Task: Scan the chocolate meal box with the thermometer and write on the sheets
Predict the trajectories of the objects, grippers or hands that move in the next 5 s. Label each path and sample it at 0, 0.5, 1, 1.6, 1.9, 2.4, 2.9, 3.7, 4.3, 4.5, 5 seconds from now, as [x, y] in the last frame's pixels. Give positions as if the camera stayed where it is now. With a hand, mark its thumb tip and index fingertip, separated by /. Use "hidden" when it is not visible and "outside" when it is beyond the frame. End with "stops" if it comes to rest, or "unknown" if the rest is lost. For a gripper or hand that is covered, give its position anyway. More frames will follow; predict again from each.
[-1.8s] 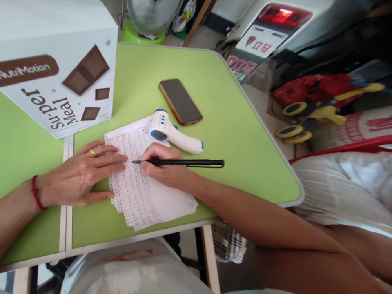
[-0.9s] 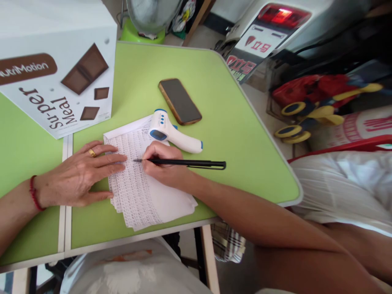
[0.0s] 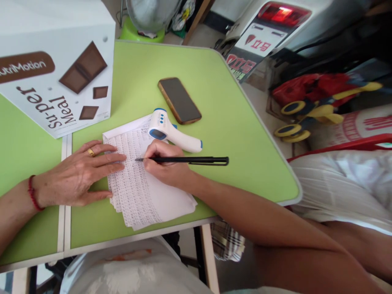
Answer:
black pen: [183, 160] [179, 154] [173, 160] [174, 159] [175, 160] [175, 159] [177, 158] [179, 159] [171, 160] stops
right hand: [146, 160]/[150, 164] [146, 149]/[146, 155] [143, 156]/[145, 161] [144, 155]/[146, 160] [144, 157]/[146, 160] [145, 155]/[147, 159] [146, 153]/[149, 158] [148, 153]/[150, 158] [142, 155]/[143, 158] stops

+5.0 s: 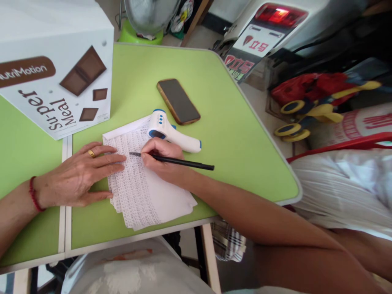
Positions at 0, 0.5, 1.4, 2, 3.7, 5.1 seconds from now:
white chocolate Super Meal box: [59, 70] [59, 70] [59, 70] [59, 70] [101, 104] [105, 109]
white and blue infrared thermometer: [168, 132] [168, 132] [168, 132] [168, 132] hidden [150, 173]
black pen: [173, 161] [174, 159] [176, 159] [183, 159] hidden hidden
left hand: [114, 192]/[125, 169] [114, 192]/[126, 169] [114, 192]/[125, 170] [113, 192]/[125, 170] [99, 152]/[77, 122] [104, 153]/[89, 127]
right hand: [143, 155]/[144, 159] [145, 154]/[146, 158] [147, 153]/[149, 156] [152, 148]/[148, 152] unknown

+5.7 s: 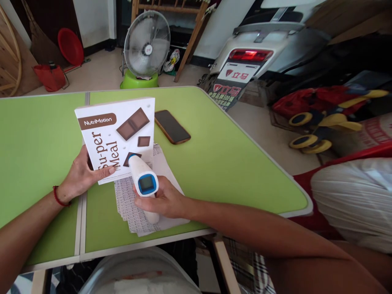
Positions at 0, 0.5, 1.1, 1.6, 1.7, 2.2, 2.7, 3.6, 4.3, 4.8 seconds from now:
white chocolate Super Meal box: [116, 139] [116, 138] [116, 138] [116, 139] [116, 139] [113, 136] [82, 118] stops
white and blue infrared thermometer: [144, 180] [145, 180] [145, 180] [145, 180] [144, 180] [145, 181] [156, 151] [160, 150] stops
black pen: hidden hidden hidden hidden hidden hidden [157, 186] [159, 183] [167, 171] [166, 168]
left hand: [116, 169]/[104, 147] [117, 169]/[104, 147] [116, 170]/[104, 148] [117, 169]/[104, 148] [116, 169]/[104, 149] [115, 169]/[100, 146] [94, 150]/[82, 134] unknown
right hand: [134, 204]/[141, 197] [134, 203]/[142, 197] [135, 203]/[143, 197] [134, 204]/[141, 196] [134, 204]/[142, 197] [135, 207]/[141, 197] [153, 162]/[156, 156] [149, 175]/[142, 169] [145, 164]/[142, 165] [143, 169]/[143, 169]

